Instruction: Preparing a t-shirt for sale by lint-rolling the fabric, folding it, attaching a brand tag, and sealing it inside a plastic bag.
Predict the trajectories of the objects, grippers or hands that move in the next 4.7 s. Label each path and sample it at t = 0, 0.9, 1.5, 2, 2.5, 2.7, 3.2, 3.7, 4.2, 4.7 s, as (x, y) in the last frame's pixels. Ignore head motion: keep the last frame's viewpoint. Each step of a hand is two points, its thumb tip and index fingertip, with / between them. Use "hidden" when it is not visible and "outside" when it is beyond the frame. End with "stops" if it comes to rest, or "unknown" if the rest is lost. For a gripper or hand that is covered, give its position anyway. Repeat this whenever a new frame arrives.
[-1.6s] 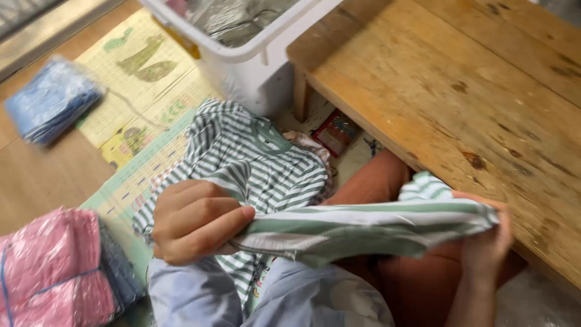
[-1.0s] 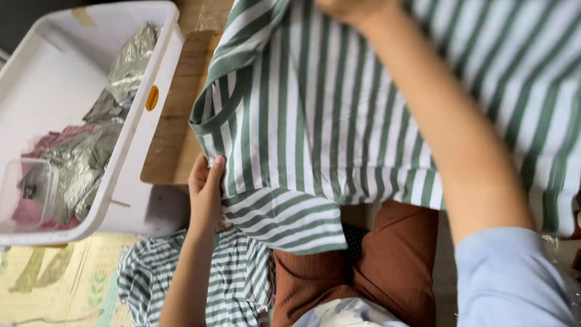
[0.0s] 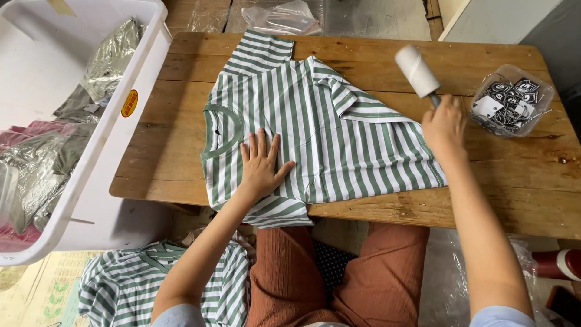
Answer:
green and white striped t-shirt: (313, 141) (339, 133) stops
lint roller with gray handle: (425, 82) (395, 53) (391, 95) (424, 189) (463, 204) (449, 193) (443, 189) (290, 186) (304, 140) (344, 48)
left hand: (292, 163)/(275, 134) (299, 159)/(289, 127) (289, 160)/(269, 132) (257, 171)/(247, 152) (248, 172)/(244, 159) (242, 170)/(240, 155) (226, 164)/(226, 146) (218, 161)/(231, 146) (304, 164)/(281, 133) (307, 168)/(290, 140)
right hand: (427, 111)/(439, 104) (409, 79)/(417, 76) (401, 120)/(412, 122) (418, 208)/(427, 208) (451, 225)/(457, 231) (441, 224)/(444, 224) (432, 215)/(443, 214) (321, 196)/(322, 185) (328, 146)/(341, 145) (353, 60)/(366, 72)

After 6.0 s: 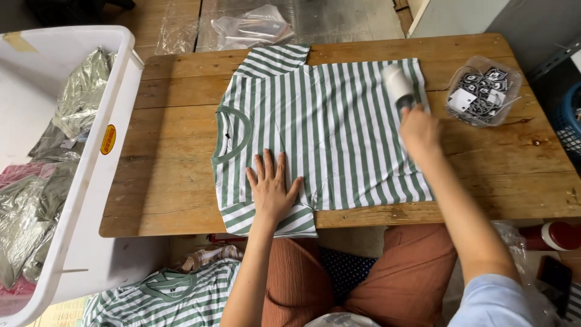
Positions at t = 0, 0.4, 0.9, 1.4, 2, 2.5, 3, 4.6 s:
green and white striped t-shirt: (320, 138) (320, 138) (320, 138) (320, 138) (320, 138) (320, 138) (320, 138) (304, 122)
lint roller with gray handle: (400, 93) (398, 165) (389, 177) (369, 175) (274, 133) (357, 76) (478, 150) (493, 149)
left hand: (302, 177)/(282, 152) (304, 179)/(282, 154) (301, 178)/(279, 153) (302, 179)/(281, 153) (260, 196)/(234, 180) (261, 198)/(237, 181) (257, 197)/(231, 180) (54, 147)/outside
right hand: (403, 112)/(418, 113) (406, 199)/(419, 206) (401, 215)/(412, 224) (384, 213)/(395, 222) (292, 146)/(303, 144) (381, 105)/(392, 107) (504, 181)/(517, 185) unknown

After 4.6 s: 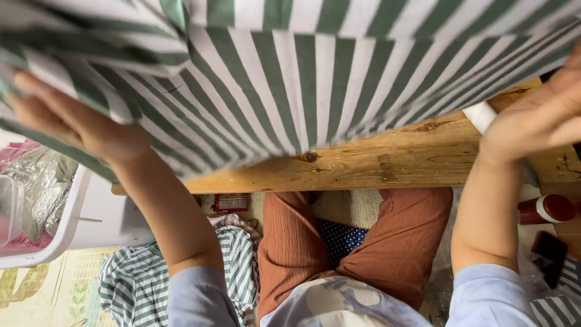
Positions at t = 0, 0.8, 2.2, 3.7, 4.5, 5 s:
green and white striped t-shirt: (300, 77) (316, 94) (316, 93) (310, 91) stops
lint roller with gray handle: (486, 123) (486, 123) (486, 123) (309, 151) (426, 136) (281, 135)
left hand: (77, 71)/(27, 76) (267, 97)/(250, 79) (263, 98)/(247, 77) (266, 98)/(251, 78) (261, 98)/(247, 76) (228, 94)/(228, 84)

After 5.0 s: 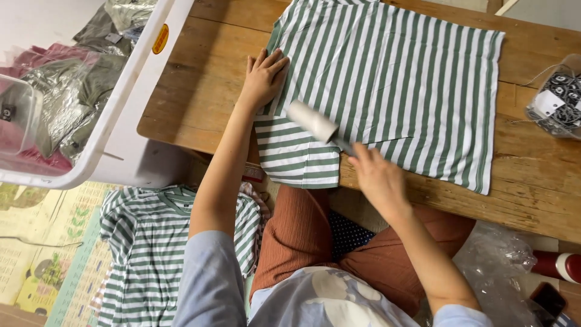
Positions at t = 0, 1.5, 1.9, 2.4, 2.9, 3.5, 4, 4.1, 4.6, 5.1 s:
lint roller with gray handle: (320, 127) (308, 45) outside (370, 56) (414, 86) (412, 156) (441, 168) (476, 169) (311, 97) (373, 6)
left hand: (285, 73)/(288, 62) (326, 101)/(316, 60) (328, 110)/(325, 75) (328, 111)/(325, 77) (331, 112)/(328, 80) (334, 109)/(331, 78) (332, 107)/(329, 75) (331, 107)/(327, 74) (320, 116)/(297, 74) (333, 104)/(326, 69)
right hand: (358, 158)/(364, 145) (341, 56)/(345, 51) (370, 11)/(379, 5) (385, 89)/(398, 89) (432, 115)/(449, 112) (420, 201)/(432, 205) (442, 213)/(450, 223) (465, 209)/(473, 225) (349, 101)/(354, 91) (378, 33)/(391, 35)

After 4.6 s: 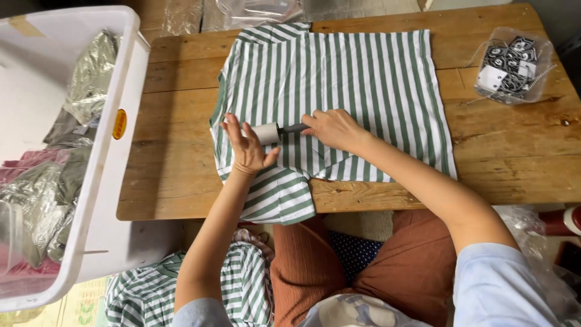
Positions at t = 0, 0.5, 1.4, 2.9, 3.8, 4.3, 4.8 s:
green and white striped t-shirt: (327, 104) (327, 104) (327, 104) (327, 104) (338, 109) (333, 110) (338, 116)
lint roller with gray handle: (271, 133) (304, 31) (371, 159) (513, 153) stops
left hand: (282, 150)/(246, 119) (292, 135)/(275, 103) (295, 137)/(280, 108) (255, 221)/(260, 205) (228, 111)/(216, 109) (228, 147)/(221, 138) (234, 159)/(225, 155)
right hand: (306, 127)/(308, 116) (316, 54)/(329, 52) (401, 197)/(416, 194) (444, 192)/(439, 181) (458, 141)/(476, 118) (453, 160)/(471, 132) (431, 142)/(426, 129)

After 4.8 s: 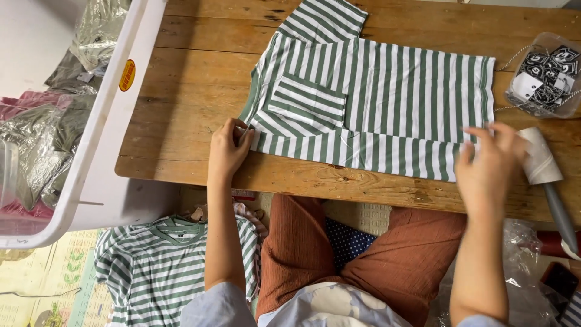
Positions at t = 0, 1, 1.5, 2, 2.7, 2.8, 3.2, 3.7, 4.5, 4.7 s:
green and white striped t-shirt: (368, 104) (371, 105) (377, 107) (365, 113) (377, 111) (378, 112) (370, 126) (370, 122) stops
left hand: (253, 133)/(244, 128) (253, 137)/(248, 122) (290, 132)/(275, 110) (309, 20)/(291, 5) (305, 10)/(301, 7) (299, 12)/(293, 3) (267, 105)/(274, 96) (272, 64)/(279, 51) (278, 55)/(281, 52) (277, 55)/(279, 51)
right hand: (464, 147)/(462, 133) (338, 102)/(330, 87) (418, 130)/(430, 100) (459, 71)/(460, 50) (484, 64)/(482, 55) (489, 67)/(485, 58) (485, 121)/(477, 110) (476, 121)/(474, 112) (463, 101)/(464, 91) (469, 96)/(467, 92)

